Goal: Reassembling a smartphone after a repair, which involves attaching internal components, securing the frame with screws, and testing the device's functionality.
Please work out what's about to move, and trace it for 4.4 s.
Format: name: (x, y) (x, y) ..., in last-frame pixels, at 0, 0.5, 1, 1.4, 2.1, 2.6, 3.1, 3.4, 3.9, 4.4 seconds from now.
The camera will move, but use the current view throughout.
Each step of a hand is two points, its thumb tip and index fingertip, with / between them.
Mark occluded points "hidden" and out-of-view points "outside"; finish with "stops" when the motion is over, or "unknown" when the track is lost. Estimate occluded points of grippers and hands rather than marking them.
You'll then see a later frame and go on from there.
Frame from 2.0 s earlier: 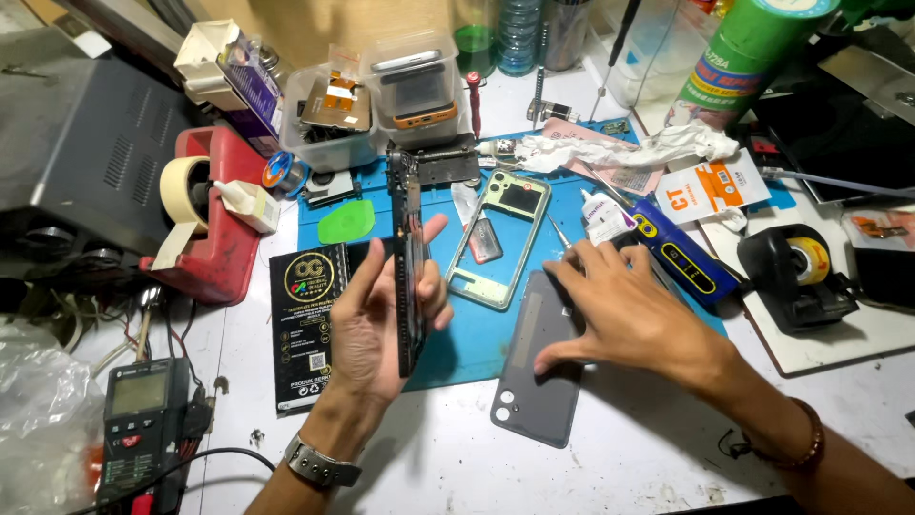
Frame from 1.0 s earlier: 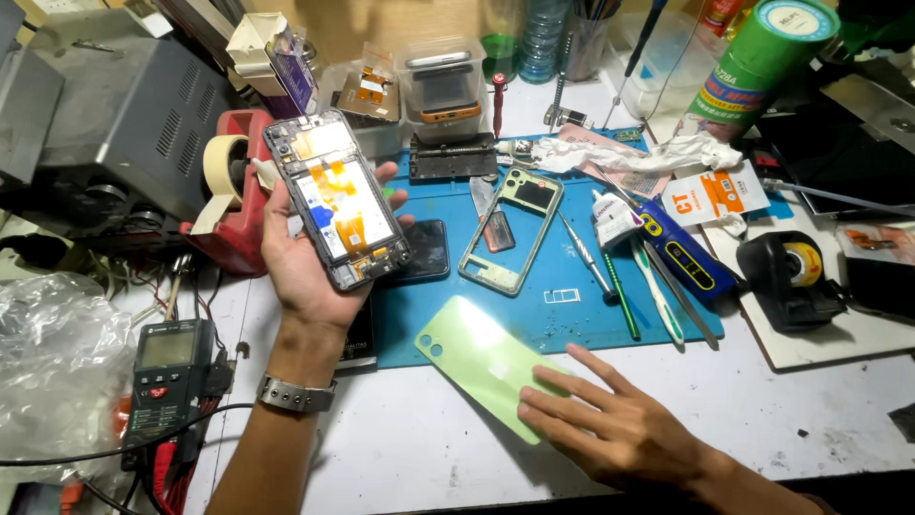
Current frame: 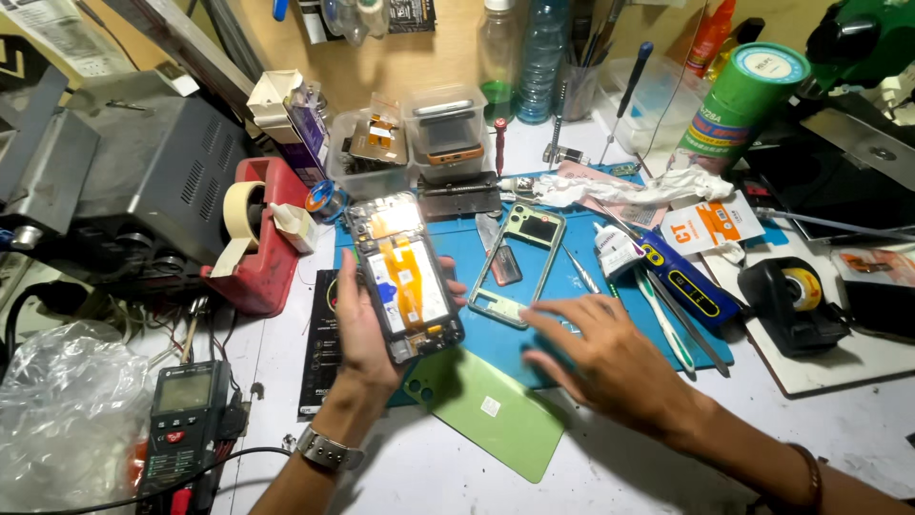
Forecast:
opened smartphone body: (405, 278) (440, 304) (433, 303) (444, 307) (455, 316) (324, 253) (352, 262) (354, 263) (307, 248) (236, 240)
green phone midframe: (518, 265) (525, 238) (489, 274) (458, 304) (463, 316) (567, 193) (534, 238) stops
white and purple glue tube: (618, 249) (618, 249) (618, 249) (618, 249) (618, 249) (618, 249) (618, 249) (615, 243) (672, 206) (643, 212)
left hand: (346, 249)/(435, 248) (384, 271)/(474, 284) (386, 272)/(475, 283) (407, 275)/(473, 278) (389, 275)/(486, 284) (316, 237)/(349, 219) (356, 248)/(381, 233) (360, 251)/(382, 234) (307, 236)/(333, 212) (236, 228)/(267, 203)
right hand: (526, 362)/(521, 317) (525, 321)/(518, 283) (513, 371)/(494, 333) (494, 389)/(474, 353) (496, 397)/(483, 362) (575, 270)/(573, 242) (673, 174)/(691, 190) (624, 283)/(603, 239) (692, 217)/(681, 197) (468, 341)/(424, 335)

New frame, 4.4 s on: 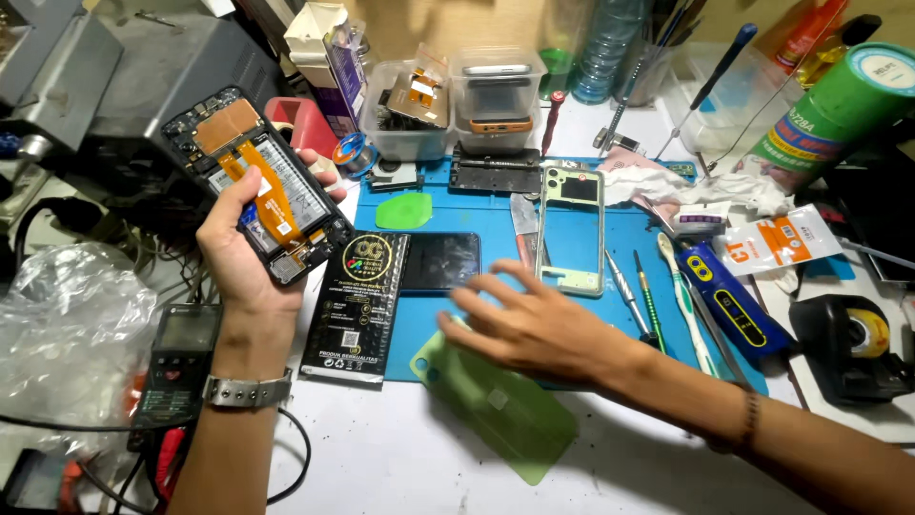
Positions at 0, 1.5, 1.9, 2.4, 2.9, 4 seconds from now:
opened smartphone body: (259, 186) (245, 185) (363, 218) (394, 240) (415, 257) (419, 249)
green phone midframe: (572, 230) (572, 230) (575, 228) (519, 269) stops
left hand: (259, 173)/(297, 149) (237, 176)/(282, 148) (366, 203)/(402, 188) (399, 228)/(429, 217) (423, 251)/(456, 247) (421, 243)/(446, 253)
right hand: (487, 329)/(443, 317) (546, 189)/(553, 198) (584, 295)/(584, 273) (542, 342)/(537, 305) (549, 396)/(591, 388) (825, 436)/(859, 390)

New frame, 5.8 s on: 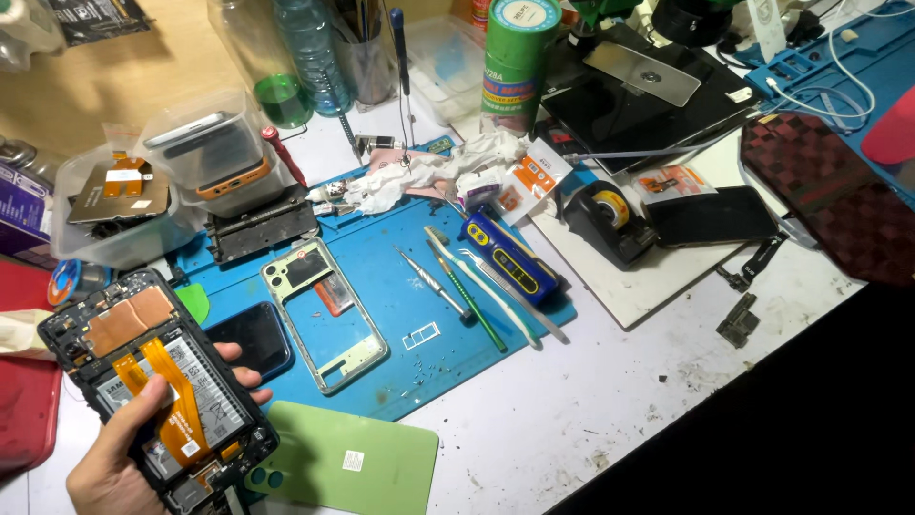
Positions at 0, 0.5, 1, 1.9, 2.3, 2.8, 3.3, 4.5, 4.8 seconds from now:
opened smartphone body: (157, 392) (124, 398) (138, 396) (139, 391) (127, 391) outside (21, 404) (55, 396) (63, 397)
green phone midframe: (325, 315) (325, 315) (325, 315) (340, 261) (339, 249) (354, 224) (314, 378) (307, 385) (307, 385)
white and purple glue tube: (480, 192) (480, 192) (480, 192) (480, 192) (480, 192) (480, 192) (480, 192) (458, 172) (450, 170)
crumpled white tissue: (429, 172) (429, 172) (429, 172) (429, 172) (429, 172) (429, 172) (429, 172) (403, 163) (400, 160)
left hand: (154, 382)/(222, 353) (123, 388)/(193, 353) (132, 384)/(189, 349) (134, 381)/(187, 345) (120, 379)/(189, 344) outside/(4, 348) (5, 394)/(50, 342) (36, 386)/(75, 337) (48, 383)/(92, 338)

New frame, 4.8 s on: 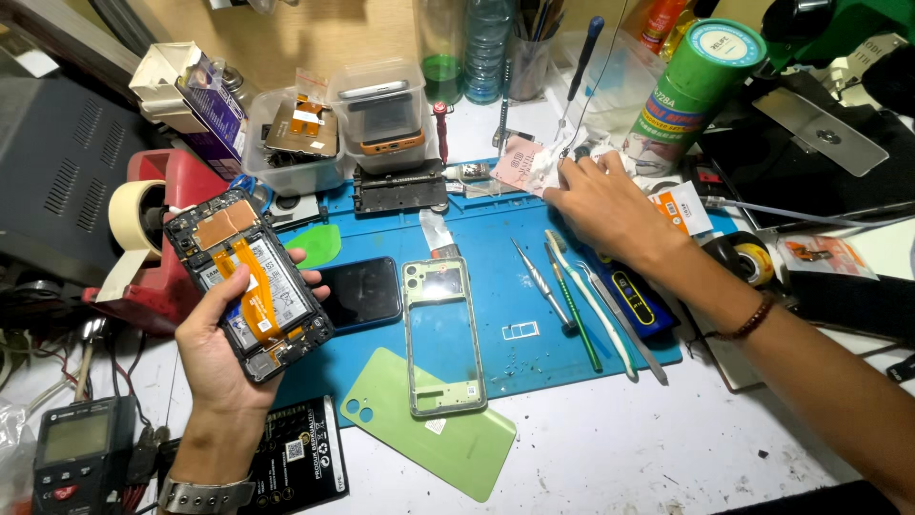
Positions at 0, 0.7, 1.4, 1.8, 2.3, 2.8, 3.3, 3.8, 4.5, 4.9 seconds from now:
opened smartphone body: (249, 286) (271, 290) (299, 298) (407, 318) (431, 309) (413, 298) (438, 241) (532, 153) (427, 280) (422, 287)
small black speaker module: hidden hidden (520, 245) (468, 328) (469, 314) (483, 298) (524, 252) (615, 220) (477, 316) (444, 364)
left hand: (246, 271)/(275, 244) (270, 276)/(309, 256) (295, 279)/(332, 261) (405, 310)/(420, 292) (438, 295)/(431, 255) (414, 275)/(427, 243) (437, 257)/(440, 204) (541, 174)/(538, 118) (431, 301)/(423, 252) (395, 359)/(417, 258)
right hand: (569, 206)/(552, 197) (536, 231)/(549, 207) (533, 253)/(507, 242) (492, 331)/(472, 316) (490, 329)/(474, 308) (503, 315)/(485, 294) (534, 281)/(541, 259) (612, 239)/(640, 233) (503, 340)/(494, 318) (481, 374)/(459, 359)

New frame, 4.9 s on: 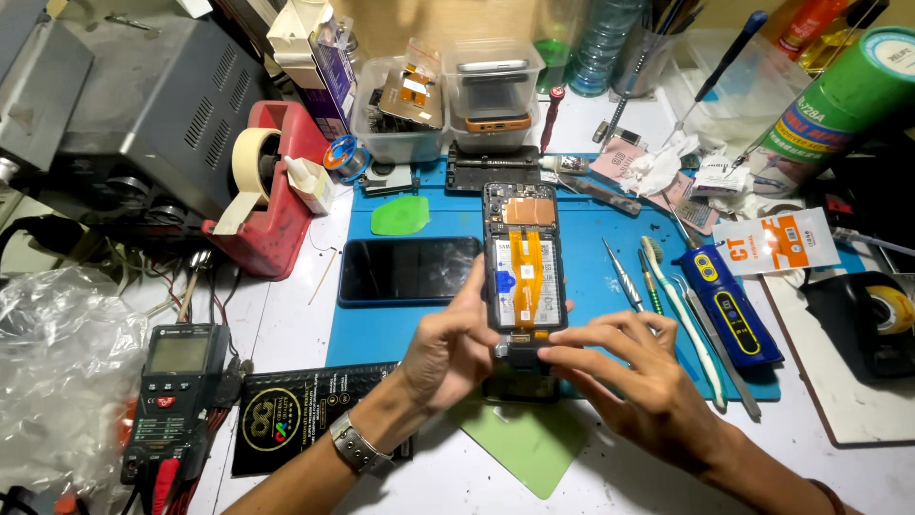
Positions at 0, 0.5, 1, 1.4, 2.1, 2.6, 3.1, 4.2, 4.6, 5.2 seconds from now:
opened smartphone body: (523, 275) (535, 283) (536, 281) (533, 283) (549, 295) (562, 316) (556, 303) (446, 219) (482, 247) (523, 291)
green phone midframe: (520, 389) (520, 389) (520, 389) (520, 389) (520, 389) (520, 389) (520, 389) (527, 330) (595, 232) (521, 288)
small black speaker module: (529, 356) (534, 357) (539, 358) (539, 359) (551, 381) (555, 402) (550, 391) (466, 296) (498, 324) hidden
left hand: (490, 342)/(517, 244) (494, 373)/(519, 252) (518, 368)/(518, 252) (513, 366)/(538, 261) (527, 378)/(552, 264) (529, 391)/(570, 282) (530, 386)/(564, 280) (394, 221)/(468, 196) (432, 233)/(508, 214) (529, 320)/(519, 255)
right hand: (565, 373)/(549, 354) (565, 376)/(541, 357) (555, 396)/(543, 356) (572, 385)/(578, 360) (596, 391)/(611, 362) (619, 414)/(604, 397) (610, 400)/(592, 380) (537, 402)/(523, 365) (589, 336)/(585, 294) (551, 379)/(533, 345)

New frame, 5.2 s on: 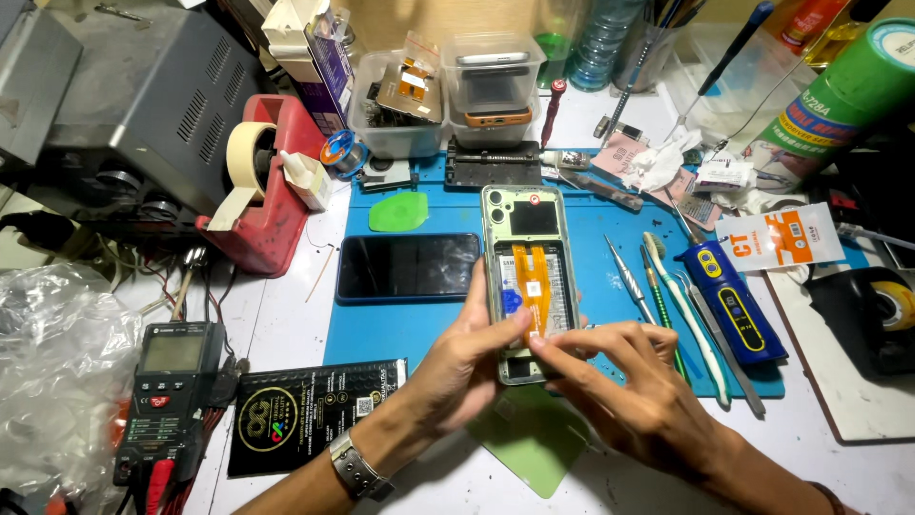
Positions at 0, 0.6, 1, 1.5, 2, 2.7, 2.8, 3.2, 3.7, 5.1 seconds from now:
opened smartphone body: (528, 286) (538, 297) (553, 305) (585, 312) (600, 322) (590, 320) (574, 318) (601, 335) (581, 340) (584, 314)
green phone midframe: (528, 283) (536, 294) (552, 305) (596, 312) (613, 319) (603, 316) (586, 312) (613, 327) (594, 333) (594, 312)
left hand: (535, 316)/(523, 250) (527, 319)/(537, 256) (531, 303)/(547, 264) (531, 366)/(572, 295) (567, 347)/(582, 307) (560, 343)/(571, 307) (546, 332)/(557, 299) (573, 343)/(569, 301) (574, 348)/(574, 334) (553, 329)/(558, 311)
right hand: (556, 376)/(538, 342) (581, 381)/(576, 365) (610, 378)/(596, 362) (639, 341)/(629, 318) (628, 329)/(636, 297) (608, 357)/(638, 265) (601, 349)/(623, 258) (607, 351)/(609, 321) (606, 357)/(604, 328) (628, 334)/(642, 275)

